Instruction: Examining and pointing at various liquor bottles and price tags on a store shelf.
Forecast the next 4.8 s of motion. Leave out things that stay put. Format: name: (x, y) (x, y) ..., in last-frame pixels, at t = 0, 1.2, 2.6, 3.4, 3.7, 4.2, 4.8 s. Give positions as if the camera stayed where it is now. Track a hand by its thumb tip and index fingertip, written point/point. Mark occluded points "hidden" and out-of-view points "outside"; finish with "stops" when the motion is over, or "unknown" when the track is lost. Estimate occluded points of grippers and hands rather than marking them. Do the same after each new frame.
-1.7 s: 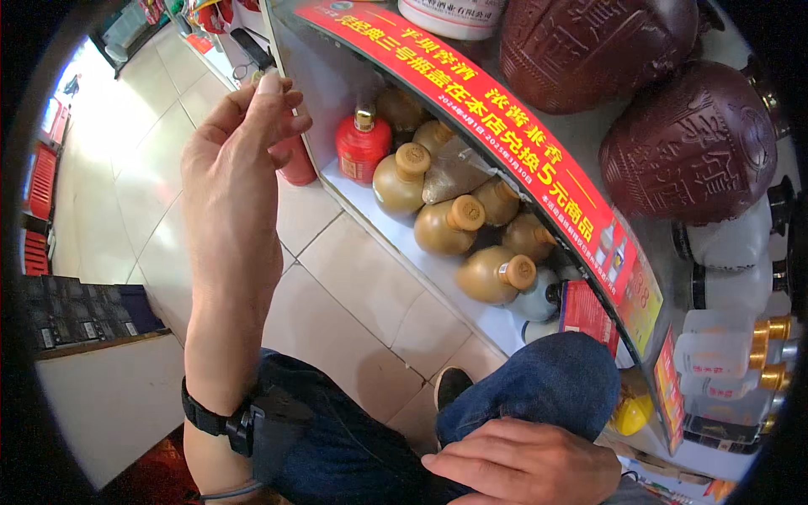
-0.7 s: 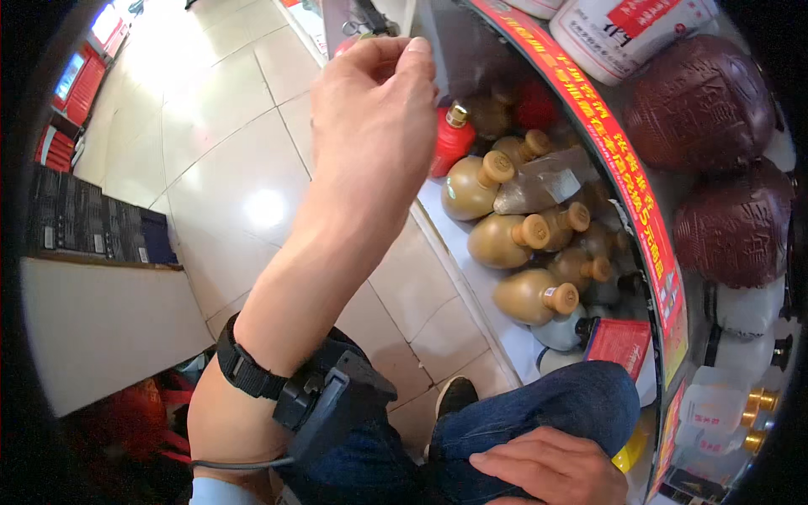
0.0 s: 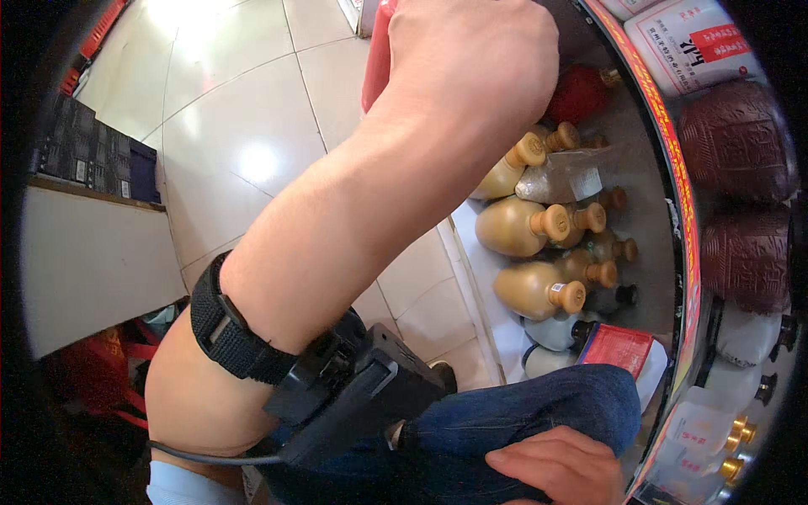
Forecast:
left hand: outside/(525, 31) (485, 22)/(484, 42) (376, 6)/outside (496, 34)/(497, 51) (490, 23)/(492, 39) (339, 110)/(332, 121) (221, 427)/(268, 444)
right hand: outside/(501, 457) outside/(486, 461) (407, 497)/(439, 466) outside/(469, 462) (435, 495)/(426, 455) (406, 399)/(362, 359) outside

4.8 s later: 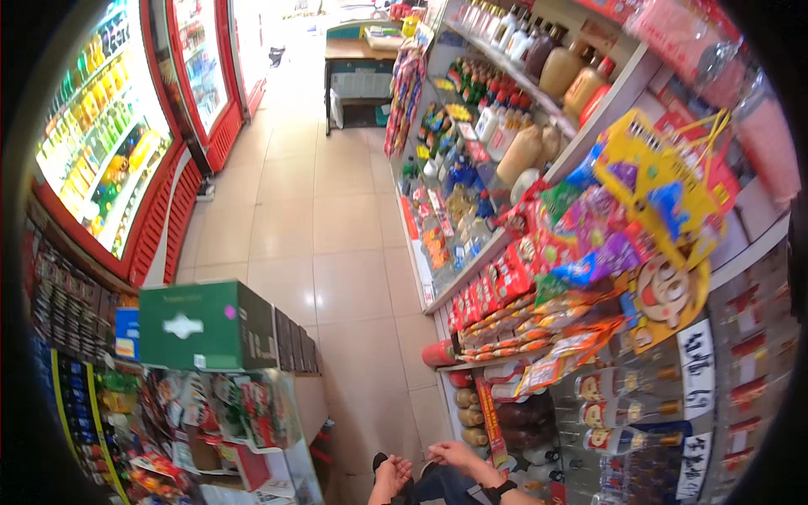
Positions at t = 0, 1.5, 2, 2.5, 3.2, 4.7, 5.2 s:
small white liquor bottle with dark brown cap: hidden (528, 45) (528, 45) (528, 45) (526, 61) outside outside
left hand: (390, 453)/(400, 457) (413, 123)/(409, 134) (448, 103)/(445, 112) (472, 58)/(475, 60) (532, 50)/(540, 49) outside outside
right hand: (429, 446)/(426, 451) (434, 170)/(426, 177) (463, 148)/(456, 152) (436, 166)/(428, 169) (419, 198)/(411, 198) outside outside

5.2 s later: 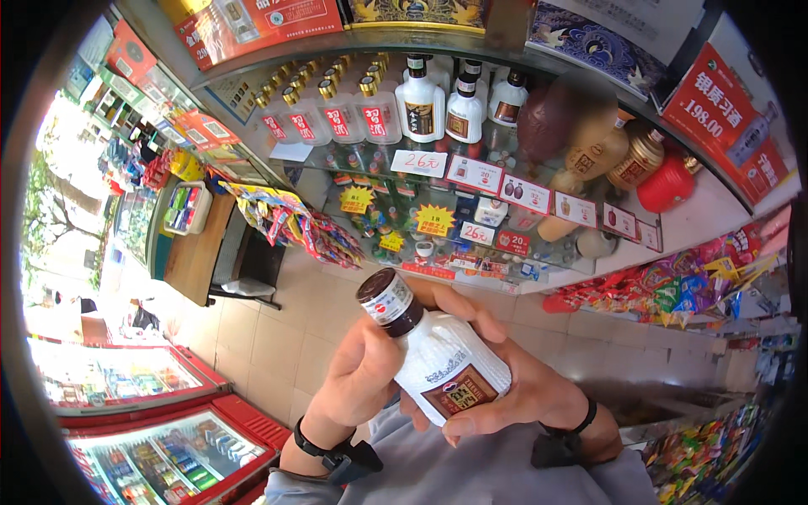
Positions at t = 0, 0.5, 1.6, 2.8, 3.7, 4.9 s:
small white liquor bottle with dark brown cap: (442, 356) (382, 367) (376, 353) (325, 352) (338, 355) (330, 350)
left hand: (375, 330)/(455, 304) (389, 440)/(404, 331) (332, 399)/(378, 297) (210, 334)/(307, 302) (238, 327)/(330, 315) (290, 343)/(325, 307)
right hand: (442, 426)/(412, 379) (374, 443)/(362, 360) (361, 423)/(354, 371) (357, 427)/(378, 345) (381, 436)/(403, 357) (370, 401)/(368, 347)

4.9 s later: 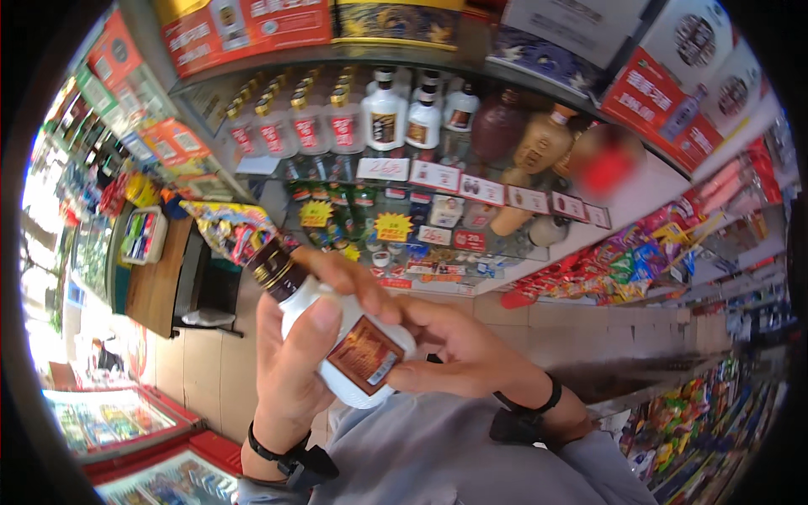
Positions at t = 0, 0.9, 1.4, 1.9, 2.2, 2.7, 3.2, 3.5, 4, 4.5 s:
small white liquor bottle with dark brown cap: (338, 332) (349, 326) (440, 311) (495, 321) (504, 313) (494, 306) (498, 317) (493, 308) (500, 314) (502, 317)
left hand: (322, 309)/(343, 279) (348, 297)/(346, 273) (468, 299)/(436, 281) (532, 298)/(509, 310) (530, 287)/(516, 309) (515, 275)/(504, 290) (532, 290)/(509, 307) (508, 274)/(495, 292) (531, 285)/(508, 297) (525, 296)/(509, 302)
right hand: (384, 376)/(368, 330) (383, 358)/(363, 340) (439, 370)/(425, 318) (501, 362)/(461, 328) (520, 351)/(468, 329) (492, 337)/(474, 307) (505, 352)/(465, 339) (495, 334)/(469, 321) (502, 349)/(477, 346) (509, 350)/(485, 356)

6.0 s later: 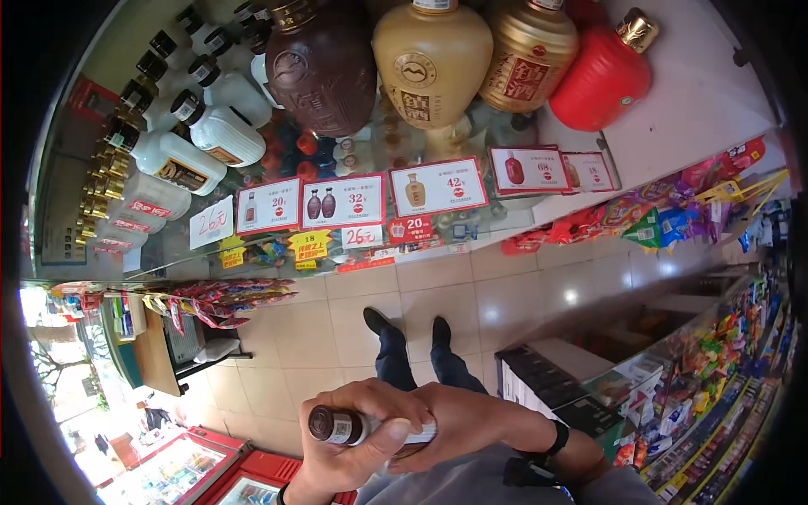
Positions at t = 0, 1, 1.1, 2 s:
right hand: (394, 472)/(387, 441) (400, 469)/(396, 433) (398, 467)/(391, 430) (406, 471)/(390, 422)

